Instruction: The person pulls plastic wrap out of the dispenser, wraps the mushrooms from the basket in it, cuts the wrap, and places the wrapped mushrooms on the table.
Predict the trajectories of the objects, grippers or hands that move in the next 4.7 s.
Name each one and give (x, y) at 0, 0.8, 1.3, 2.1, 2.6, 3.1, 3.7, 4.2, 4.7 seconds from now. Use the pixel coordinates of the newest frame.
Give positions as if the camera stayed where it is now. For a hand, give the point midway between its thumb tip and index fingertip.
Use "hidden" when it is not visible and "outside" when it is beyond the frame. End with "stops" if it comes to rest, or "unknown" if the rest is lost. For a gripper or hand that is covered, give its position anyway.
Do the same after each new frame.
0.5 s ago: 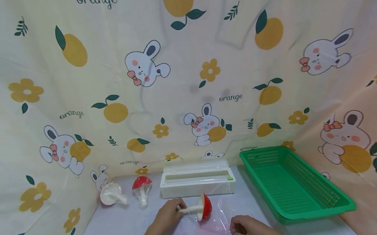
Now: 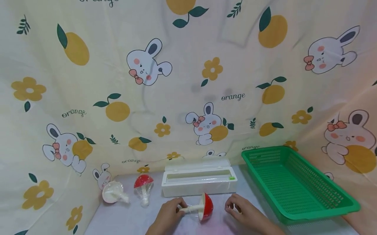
red-capped toy mushroom: (203, 207) (203, 207) (204, 207) (203, 203) (202, 192) (203, 188) (203, 181) (203, 178) (203, 176)
sheet of clear plastic wrap: (213, 210) (205, 208) (205, 208) (197, 206) (196, 192) (197, 188) (197, 182) (197, 179) (197, 177)
left hand: (189, 210) (189, 210) (190, 211) (189, 205) (186, 191) (187, 186) (188, 182) (189, 178) (189, 177)
right hand: (229, 209) (215, 195) (213, 196) (210, 198) (212, 191) (209, 188) (209, 180) (210, 179) (210, 177)

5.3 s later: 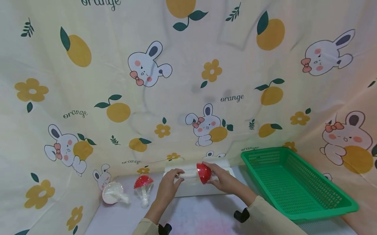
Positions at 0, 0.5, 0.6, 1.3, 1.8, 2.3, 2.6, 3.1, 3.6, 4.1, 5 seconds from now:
red-capped toy mushroom: (201, 173) (201, 168) (201, 166) (200, 161) (200, 160) (201, 165) (201, 169) (201, 167) (201, 162) (201, 169) (203, 199)
sheet of clear plastic wrap: (195, 175) (194, 172) (194, 171) (194, 168) (194, 166) (195, 169) (195, 171) (195, 169) (194, 166) (195, 171) (196, 196)
left hand: (187, 176) (187, 170) (187, 169) (186, 162) (185, 160) (186, 163) (186, 166) (186, 164) (185, 160) (185, 166) (188, 201)
right hand: (209, 173) (208, 167) (208, 166) (208, 161) (208, 159) (208, 164) (209, 170) (208, 167) (208, 162) (209, 170) (210, 197)

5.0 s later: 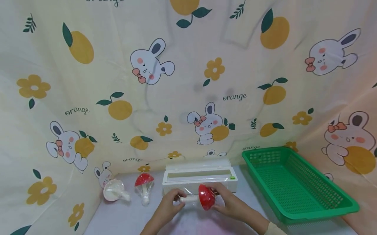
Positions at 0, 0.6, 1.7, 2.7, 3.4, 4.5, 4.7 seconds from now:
sheet of clear plastic wrap: (197, 195) (198, 195) (199, 195) (217, 196) stops
left hand: (189, 200) (190, 204) (191, 198) (203, 181) (213, 176) (231, 176) (231, 176)
right hand: (211, 196) (211, 197) (217, 192) (233, 176) stops

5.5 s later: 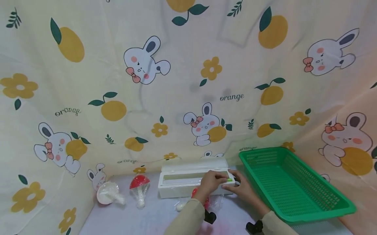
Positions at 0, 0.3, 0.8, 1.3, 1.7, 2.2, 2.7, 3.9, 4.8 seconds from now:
small green cutter slider: (229, 180) (230, 180) (229, 181) (229, 180) (229, 180) (227, 179) (224, 180) (219, 180) (198, 181)
left hand: (230, 179) (231, 179) (232, 180) (232, 180) (232, 180) (229, 179) (226, 179) (222, 180) (200, 182)

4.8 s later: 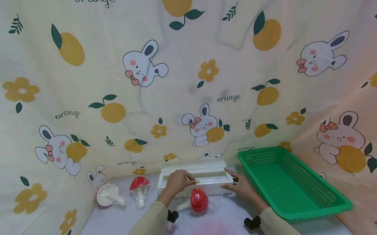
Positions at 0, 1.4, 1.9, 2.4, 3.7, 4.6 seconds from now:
sheet of clear plastic wrap: (207, 198) (207, 198) (207, 198) (207, 198) (207, 198) (196, 193)
small green cutter slider: (197, 181) (169, 184) (169, 184) (166, 184) (161, 184) (161, 184)
left hand: (199, 182) (171, 184) (171, 183) (169, 184) (161, 185) (173, 186)

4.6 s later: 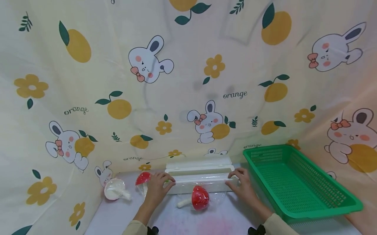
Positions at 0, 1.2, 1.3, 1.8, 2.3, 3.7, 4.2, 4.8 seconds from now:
sheet of clear plastic wrap: (201, 193) (199, 199) (199, 200) (199, 200) (198, 198) (199, 196) stops
left hand: (178, 183) (183, 204) (184, 205) (188, 204) (191, 199) (192, 197) (192, 195) (192, 194)
right hand: (230, 180) (221, 202) (220, 203) (216, 202) (212, 197) (213, 196) stops

